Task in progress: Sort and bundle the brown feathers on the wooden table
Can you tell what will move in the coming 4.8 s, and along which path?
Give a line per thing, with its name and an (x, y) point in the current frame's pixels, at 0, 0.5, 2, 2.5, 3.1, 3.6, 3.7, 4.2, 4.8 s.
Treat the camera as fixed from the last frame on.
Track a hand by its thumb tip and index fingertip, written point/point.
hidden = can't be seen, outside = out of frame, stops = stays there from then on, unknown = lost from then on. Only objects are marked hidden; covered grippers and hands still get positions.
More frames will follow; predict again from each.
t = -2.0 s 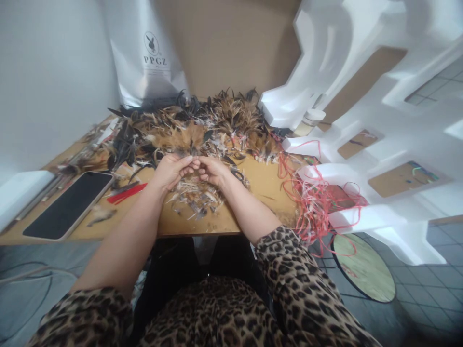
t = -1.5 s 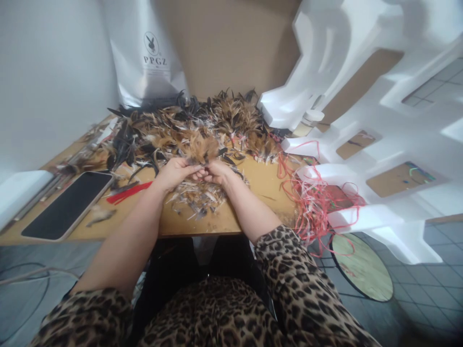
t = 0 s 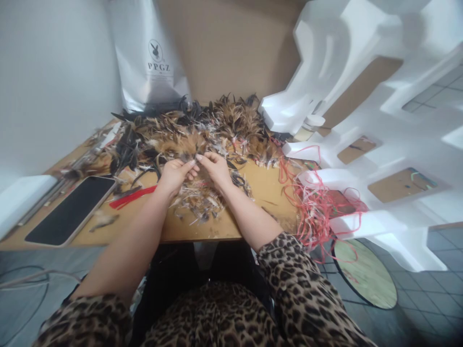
brown feather bundle: (190, 147) (195, 149) (202, 152) (124, 145) (125, 153) (128, 153) (129, 153) (171, 149) (178, 152)
red twist tie: hidden hidden hidden hidden hidden hidden (159, 179) (194, 161) (199, 164)
left hand: (197, 163)/(197, 168) (199, 168)/(200, 173) (201, 171)/(199, 177) (143, 154)/(147, 157) (143, 160)/(146, 161) (147, 161)/(150, 163) (148, 161)/(151, 164) (179, 163)/(180, 167) (187, 165)/(189, 166)
right hand: (198, 156)/(203, 161) (196, 160)/(206, 169) (198, 160)/(200, 166) (176, 178)/(174, 179) (155, 185)/(157, 187) (160, 179)/(164, 182) (168, 174)/(169, 177) (203, 158)/(200, 159) (209, 161)/(207, 163)

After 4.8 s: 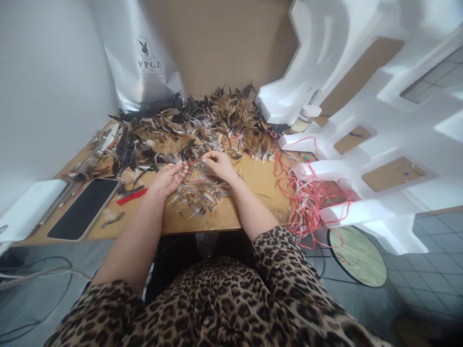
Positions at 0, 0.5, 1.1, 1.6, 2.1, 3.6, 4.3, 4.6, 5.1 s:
brown feather bundle: (174, 151) (176, 152) (186, 152) (192, 153) (189, 148) (186, 151) (187, 152) (194, 151) (189, 149)
red twist tie: (194, 162) (194, 160) (196, 164) (194, 165) (193, 167) (192, 167) (197, 169) (199, 170) (191, 168)
left hand: (183, 163)/(185, 164) (186, 164)/(187, 166) (192, 167)/(192, 171) (200, 179)/(197, 186) (192, 165)/(193, 168) (191, 171)/(192, 170) (195, 174)/(192, 180) (199, 174)/(200, 179) (192, 167)/(191, 169)
right hand: (203, 159)/(202, 161) (203, 156)/(203, 158) (204, 156)/(204, 157) (190, 164)/(191, 167) (201, 166)/(201, 167) (198, 167)/(198, 168) (190, 171)/(191, 174) (198, 163)/(198, 165) (193, 165)/(192, 168)

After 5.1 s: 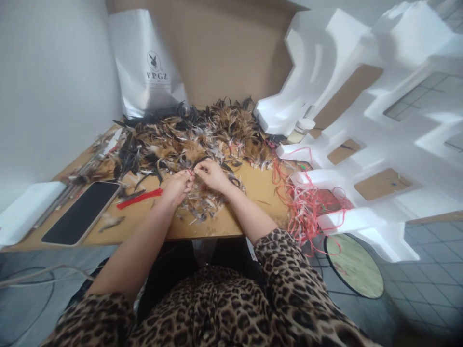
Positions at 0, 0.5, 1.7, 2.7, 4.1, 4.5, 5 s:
red twist tie: (193, 173) (195, 174) (199, 175) (201, 178) (200, 181) stops
left hand: (194, 173)/(193, 174) (197, 175)/(195, 176) (196, 174)/(197, 175) (201, 178)/(201, 180) (200, 182)/(199, 181) (202, 184)/(200, 182) (199, 180)/(196, 179)
right hand: (196, 170)/(195, 173) (196, 171)/(196, 171) (200, 173)/(199, 174) (202, 175)/(201, 178) (202, 173)/(200, 173) (202, 178)/(198, 177) (203, 179)/(201, 180)

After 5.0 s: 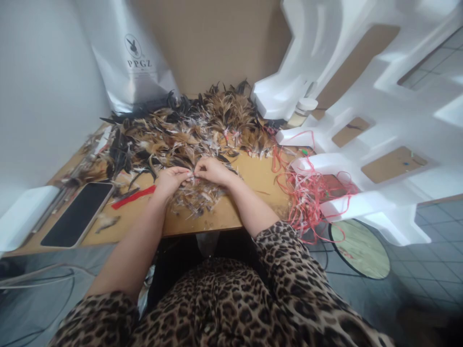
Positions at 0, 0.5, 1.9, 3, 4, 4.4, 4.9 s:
left hand: (193, 174)/(190, 173) (195, 176)/(192, 173) (190, 176)/(194, 173) (187, 176)/(190, 172) (186, 175)/(188, 174) (182, 176)/(183, 175) (184, 172)/(182, 172)

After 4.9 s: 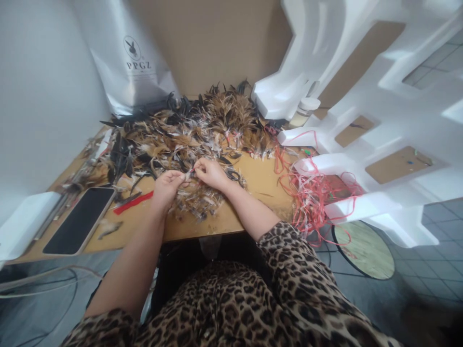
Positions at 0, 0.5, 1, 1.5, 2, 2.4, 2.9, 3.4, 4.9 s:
brown feather bundle: (186, 158) (185, 156) (188, 153) (206, 144) (200, 148) stops
red twist tie: (187, 175) (188, 174) (190, 170) (196, 168) (201, 166) hidden hidden hidden (201, 167)
left hand: (186, 175)/(183, 176) (188, 175)/(184, 171) (192, 174)/(189, 169) (203, 161)/(200, 158) (200, 166)/(198, 164) (199, 163)/(195, 163) (195, 162)/(193, 163) (199, 162)/(194, 164) (200, 165)/(200, 166)
right hand: (198, 172)/(195, 170) (194, 167)/(194, 168) (194, 167)/(196, 166) (204, 157)/(203, 155) (201, 161)/(201, 162) stops

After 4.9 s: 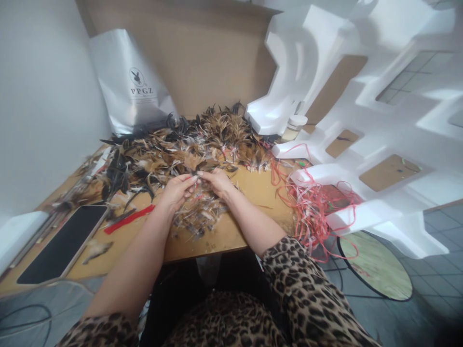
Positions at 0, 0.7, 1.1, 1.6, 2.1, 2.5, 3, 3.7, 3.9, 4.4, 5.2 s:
brown feather bundle: (195, 163) (190, 164) (189, 163) (185, 160) (194, 163) (193, 163) (190, 163) (196, 164) (237, 146) (261, 155) (260, 157)
red twist tie: (198, 180) (195, 180) (191, 179) (187, 176) (192, 180) (197, 183) hidden hidden hidden hidden hidden
left hand: (197, 178)/(197, 179) (198, 179)/(193, 179) (190, 176)/(188, 176) (186, 175)/(184, 174) (197, 178)/(193, 176) (197, 182)/(197, 182) (193, 175)/(188, 179) (189, 172)/(189, 173) (187, 171)/(188, 171) (184, 172)/(186, 171) (178, 170)/(179, 169)
right hand: (198, 172)/(200, 177) (196, 170)/(199, 166) (198, 168)/(201, 171) (201, 169)/(202, 169) (195, 171)/(201, 177) (196, 174)/(207, 177) (195, 176)/(197, 179) (201, 168)/(208, 175) (239, 152)/(244, 160) (272, 165)/(271, 167) (274, 160)/(272, 155)

